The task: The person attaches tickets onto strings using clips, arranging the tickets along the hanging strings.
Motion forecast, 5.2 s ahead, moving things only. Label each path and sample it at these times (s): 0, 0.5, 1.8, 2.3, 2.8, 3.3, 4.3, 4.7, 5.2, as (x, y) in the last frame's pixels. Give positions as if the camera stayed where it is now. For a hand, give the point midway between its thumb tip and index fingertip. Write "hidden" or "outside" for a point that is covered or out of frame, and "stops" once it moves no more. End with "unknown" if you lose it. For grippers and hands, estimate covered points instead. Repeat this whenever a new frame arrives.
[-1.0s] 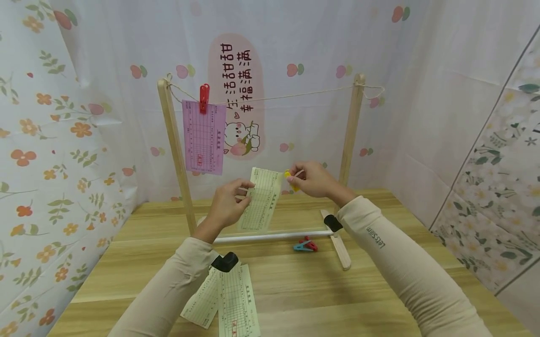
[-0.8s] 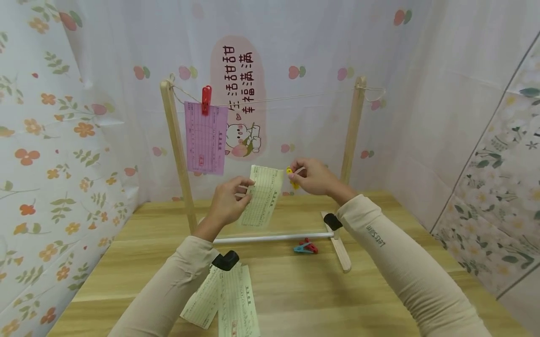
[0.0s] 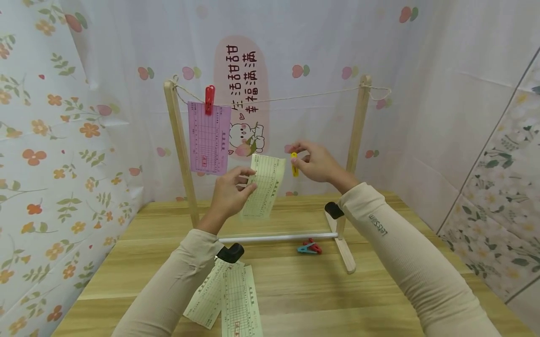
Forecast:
pale yellow paper ticket: (263, 186) (263, 181) (260, 166) (260, 158) (259, 150) (257, 147) (252, 136) stops
yellow plastic clip: (294, 165) (293, 157) (289, 137) (287, 128) (280, 120) (271, 103) (257, 85) (252, 90) (250, 95)
left hand: (258, 181) (257, 174) (254, 157) (252, 151) (250, 143) (247, 137) (241, 126) stops
right hand: (292, 157) (290, 151) (288, 125) (286, 116) (281, 106) (272, 89) (259, 77) (257, 79) (252, 81)

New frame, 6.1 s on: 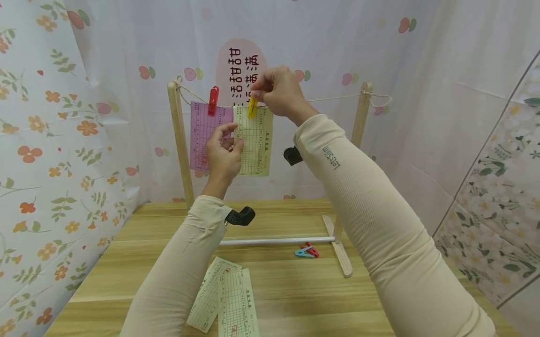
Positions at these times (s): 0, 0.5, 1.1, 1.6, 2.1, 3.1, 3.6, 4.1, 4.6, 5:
left hand: (243, 133) (243, 133) (244, 133) (244, 135) (244, 137) (233, 149) (230, 158) (227, 169) (227, 183) (233, 202)
right hand: (256, 94) (253, 97) (251, 95) (252, 94) (259, 91) (295, 115) (303, 130) (308, 145) (312, 164) (313, 179)

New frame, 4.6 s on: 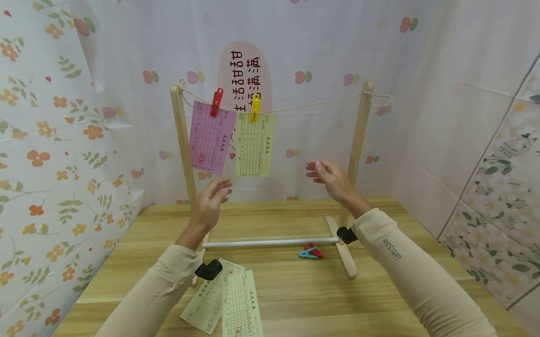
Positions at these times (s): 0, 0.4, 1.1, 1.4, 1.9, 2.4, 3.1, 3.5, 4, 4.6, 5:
pale yellow ticket with red stamp: (241, 306) (241, 306) (241, 306) (241, 306) (241, 306) (241, 306) (241, 303) (242, 303) (242, 301) (236, 295) (238, 293)
left hand: (230, 184) (236, 203) (246, 239) (247, 256) (242, 271) (240, 276) (240, 277) (239, 278) (239, 280) (240, 275) (241, 269)
right hand: (314, 164) (315, 180) (315, 209) (314, 227) (313, 245) (312, 254) (311, 258) (312, 259) (313, 257) (314, 252) (314, 249)

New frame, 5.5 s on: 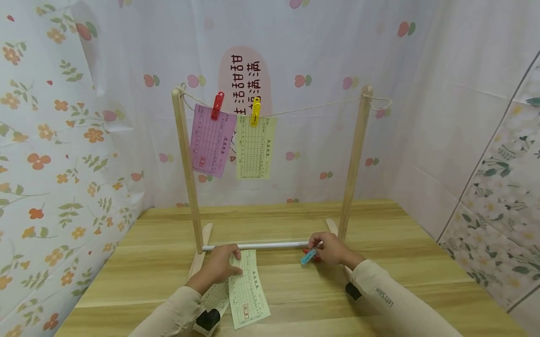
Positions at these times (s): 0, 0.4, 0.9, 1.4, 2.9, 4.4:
pale yellow ticket with red stamp: (247, 288) (252, 282) (253, 278) (253, 271) (256, 256) (263, 244)
blue plastic clip: (309, 256) (307, 255) (305, 254) (305, 253) (306, 246) (307, 233)
left hand: (243, 269) (241, 264) (243, 261) (246, 255) (253, 243) (260, 231)
right hand: (316, 252) (315, 253) (310, 249) (310, 250) (311, 242) (312, 227)

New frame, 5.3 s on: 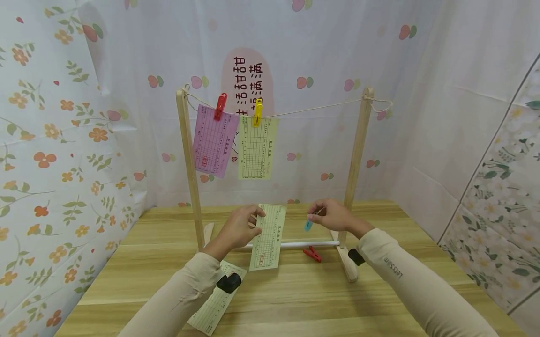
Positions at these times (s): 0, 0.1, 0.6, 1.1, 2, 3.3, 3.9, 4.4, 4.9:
pale yellow ticket with red stamp: (267, 237) (268, 235) (271, 232) (271, 227) (276, 217) (282, 195) (285, 191) (287, 186) (290, 178)
blue plastic clip: (309, 225) (309, 224) (308, 217) (308, 214) (310, 200) (310, 181) (312, 174) (312, 164) (312, 157)
left hand: (266, 225) (266, 224) (268, 220) (269, 216) (272, 205) (275, 184) (277, 179) (280, 174) (284, 166)
right hand: (312, 218) (312, 216) (311, 211) (311, 206) (315, 192) (316, 171) (315, 163) (314, 155) (312, 147)

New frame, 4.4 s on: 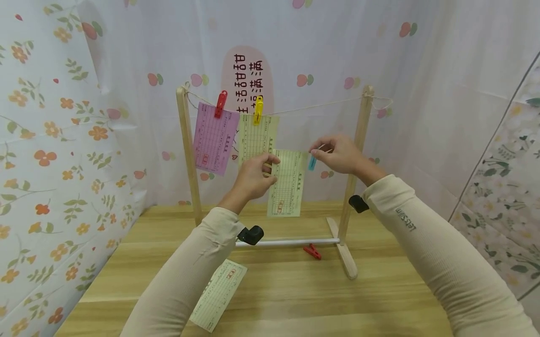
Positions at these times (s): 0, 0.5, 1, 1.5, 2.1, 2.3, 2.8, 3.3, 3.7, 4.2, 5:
pale yellow ticket with red stamp: (288, 183) (291, 176) (293, 170) (296, 162) (296, 156) (297, 154) (301, 151) stops
blue plastic clip: (312, 162) (312, 155) (311, 147) (310, 137) (310, 124) (309, 120) (309, 105) (305, 99) (301, 103) (298, 107) (297, 110)
left hand: (280, 172) (285, 164) (286, 158) (289, 150) (289, 142) (289, 142) (289, 138) (287, 133) stops
right hand: (314, 153) (313, 145) (314, 134) (314, 123) (313, 112) (313, 108) (315, 94) (310, 88) (307, 91) (303, 95) (302, 98)

